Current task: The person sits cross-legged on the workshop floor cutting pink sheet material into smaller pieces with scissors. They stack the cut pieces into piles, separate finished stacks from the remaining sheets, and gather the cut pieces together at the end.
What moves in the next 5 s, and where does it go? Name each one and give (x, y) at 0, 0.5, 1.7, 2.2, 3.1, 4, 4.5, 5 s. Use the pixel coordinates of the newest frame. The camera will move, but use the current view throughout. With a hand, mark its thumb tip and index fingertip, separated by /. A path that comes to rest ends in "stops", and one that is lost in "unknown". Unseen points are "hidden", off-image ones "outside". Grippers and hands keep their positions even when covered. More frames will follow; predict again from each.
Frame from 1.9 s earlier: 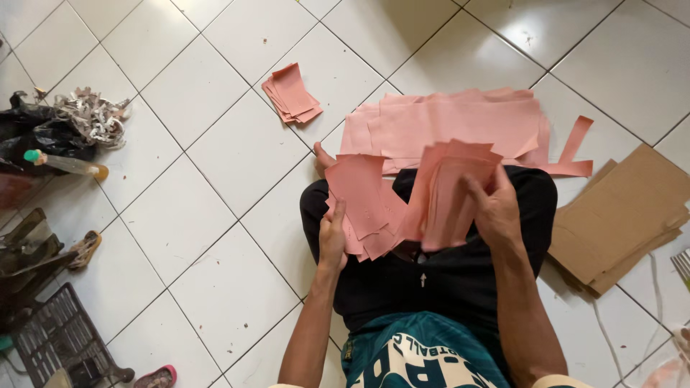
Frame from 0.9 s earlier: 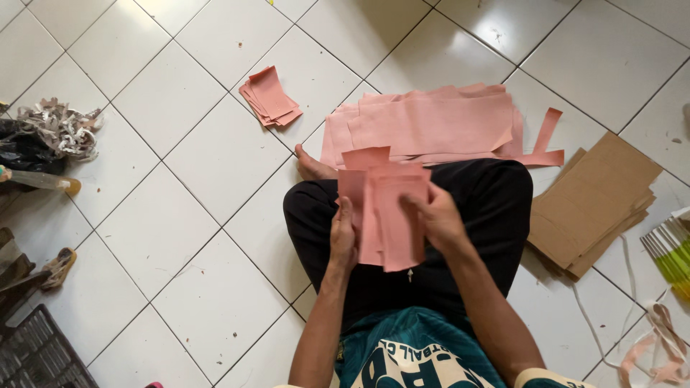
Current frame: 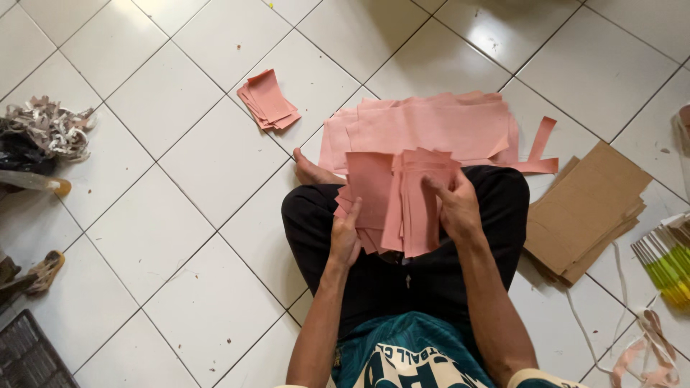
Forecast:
stack of small pink pieces: (399, 202) (402, 189) (381, 197) (372, 188) (364, 165) (335, 65) stops
black scissors: hidden hidden hidden hidden hidden hidden (423, 230) (502, 166)
pink sheet with white marks: (427, 128) (427, 128) (427, 128) (427, 128) (427, 128) (440, 114) (458, 119) (506, 122)
left hand: (358, 201)/(363, 188) (349, 189)/(355, 180) (373, 177)/(370, 172) (369, 188)/(384, 183) (360, 163)/(338, 144) (390, 127)/(368, 119) (397, 129)/(397, 128) (479, 172)/(486, 153)
right hand: (426, 178)/(430, 161) (444, 150)/(439, 145) (384, 181)/(396, 152) (386, 183)/(406, 158) (404, 170)/(405, 160) (417, 239)/(427, 226) (421, 246)/(428, 228) (481, 163)/(498, 160)

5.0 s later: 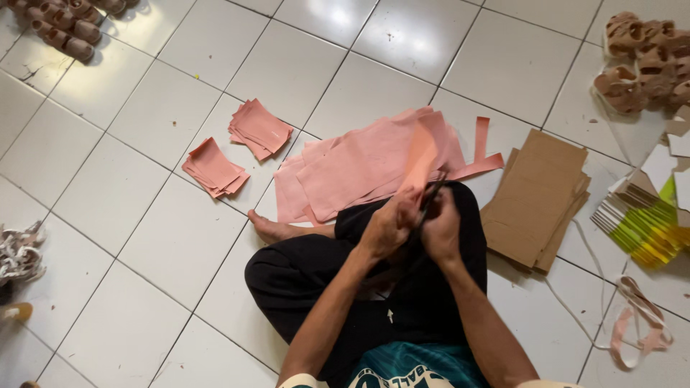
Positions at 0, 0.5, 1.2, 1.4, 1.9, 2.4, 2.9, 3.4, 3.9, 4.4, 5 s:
black scissors: (429, 203) (586, 210) (446, 315) (450, 319) (440, 305) (438, 305) (424, 281) (419, 264) (405, 250) (417, 260) (456, 274)
pink sheet with white marks: (424, 156) (478, 185) (435, 217) (437, 224) (439, 226) (436, 226) (432, 226) (428, 225) (448, 213) (440, 204) (444, 210)
small pink rectangle: hidden hidden hidden hidden hidden hidden hidden hidden (370, 246) (264, 124) (259, 122)
left hand: (409, 214)/(410, 195) (388, 159)/(402, 144) (404, 247)/(399, 228) (404, 256)/(399, 239) (405, 265)/(398, 242) (398, 259)/(393, 245) (395, 262)/(388, 245) (394, 266)/(388, 250) (383, 272)/(375, 248) (270, 136)/(269, 130) (411, 244)/(411, 246)
right hand: (409, 205)/(424, 198) (550, 217)/(571, 204) (440, 319)/(433, 321) (444, 317)/(432, 322) (429, 303)/(420, 303) (430, 302)/(423, 313) (413, 278)/(415, 297) (405, 263)/(422, 285) (393, 246)/(403, 264) (409, 251)/(402, 266) (450, 271)/(440, 278)

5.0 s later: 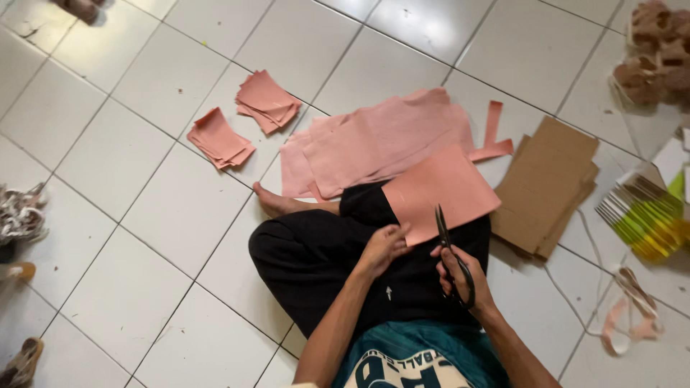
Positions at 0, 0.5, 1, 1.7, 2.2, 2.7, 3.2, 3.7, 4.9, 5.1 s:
black scissors: (450, 254) (440, 283) (427, 272) (422, 258) (418, 245) (413, 237) (405, 232) (401, 237) (458, 262) (463, 278)
pink sheet with white marks: (442, 194) (437, 203) (437, 206) (434, 200) (431, 199) (428, 197) (436, 198) (440, 189) (445, 192) (445, 194)
small pink rectangle: hidden hidden hidden hidden hidden hidden (373, 228) (252, 170) (224, 135) (224, 135)
left hand: (409, 226)/(408, 229) (394, 223)/(388, 204) (391, 231)/(383, 207) (389, 230)/(383, 208) (389, 216)/(384, 200) (384, 210)/(381, 202) (381, 225)/(377, 212) (263, 181)/(256, 176) (407, 211)/(413, 212) (421, 216)/(418, 208)
right hand: (444, 251)/(434, 258) (437, 284)/(423, 291) (417, 269)/(409, 270) (412, 255)/(410, 269) (409, 244)/(414, 262) (402, 238)/(411, 255) (394, 232)/(395, 239) (394, 238)/(387, 243) (451, 258)/(439, 259) (454, 277)/(445, 278)

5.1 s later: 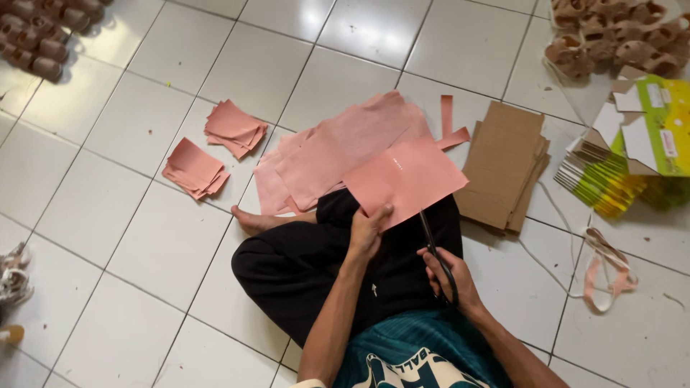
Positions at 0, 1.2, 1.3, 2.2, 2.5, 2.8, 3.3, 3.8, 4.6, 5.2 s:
black scissors: (436, 255) (413, 253) (411, 251) (400, 236) (398, 227) (395, 228) (402, 208) (403, 198) (452, 270) (431, 244)
pink sheet with white marks: (405, 180) (402, 199) (399, 197) (397, 195) (396, 195) (393, 195) (410, 186) (402, 179) (408, 183) (393, 181)
small pink rectangle: hidden hidden hidden hidden hidden hidden (329, 208) (238, 116) (247, 120) (247, 120)
left hand: (388, 205)/(386, 198) (388, 224)/(384, 219) (385, 222)/(382, 215) (372, 212)/(370, 206) (374, 215)/(372, 207) (371, 217)/(369, 209) (323, 196)/(325, 195) (242, 133)/(235, 136) (400, 201)/(396, 191) (382, 202)/(379, 191)
right hand: (427, 256)/(420, 260) (401, 253)/(399, 257) (398, 252)/(400, 259) (389, 235)/(394, 249) (388, 227)/(389, 238) (384, 227)/(386, 237) (398, 207)/(393, 217) (403, 198)/(394, 206) (445, 267)/(439, 276) (421, 247)/(416, 248)

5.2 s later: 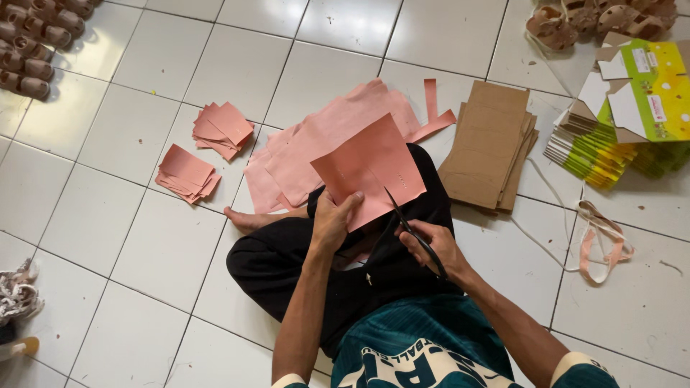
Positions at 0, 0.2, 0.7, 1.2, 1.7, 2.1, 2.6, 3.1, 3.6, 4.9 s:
black scissors: (411, 231) (411, 232) (411, 231) (410, 228) (401, 218) (395, 209) (404, 194) (392, 186) (424, 189) (409, 174)
pink sheet with white marks: (369, 170) (369, 172) (378, 180) (384, 192) (378, 194) (377, 197) (385, 184) (375, 174) (383, 184) (230, 120)
small pink rectangle: hidden hidden hidden hidden hidden hidden (259, 172) (182, 160) (192, 159) (192, 159)
left hand: (359, 193)/(356, 182) (360, 194)/(357, 184) (367, 191)/(366, 185) (377, 200)/(375, 192) (368, 188)/(366, 185) (370, 194)/(367, 186) (255, 192)/(244, 189) (173, 164)/(165, 169) (374, 170)/(348, 148) (249, 130)/(230, 134)
right hand: (400, 235)/(398, 236) (400, 238)/(402, 242) (403, 235)/(404, 244) (401, 230)/(402, 239) (389, 220)/(391, 228) (386, 209)/(387, 217) (397, 195)/(394, 205) (386, 183)/(384, 193) (440, 182)/(414, 190) (412, 169)/(400, 178)

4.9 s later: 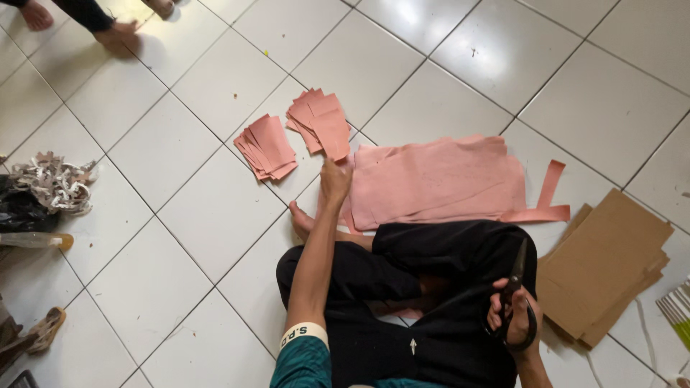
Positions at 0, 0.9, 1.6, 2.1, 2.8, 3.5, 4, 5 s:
black scissors: (514, 291) (511, 284) (512, 292) (513, 292) (513, 299) (429, 206) (423, 147) (385, 184)
left hand: (352, 155)/(330, 150) (332, 146)/(316, 141) (382, 185)/(356, 174) (373, 186)/(371, 166) (380, 199)/(367, 187) (370, 193)/(342, 181) (362, 184)/(349, 172) (323, 163)/(298, 161)
right hand: (523, 291)/(497, 286) (519, 283)/(495, 277) (515, 288)/(494, 284) (516, 292)/(495, 287) (505, 295)/(493, 293) (411, 223)/(428, 209) (402, 157)/(411, 132) (382, 194)/(387, 176)

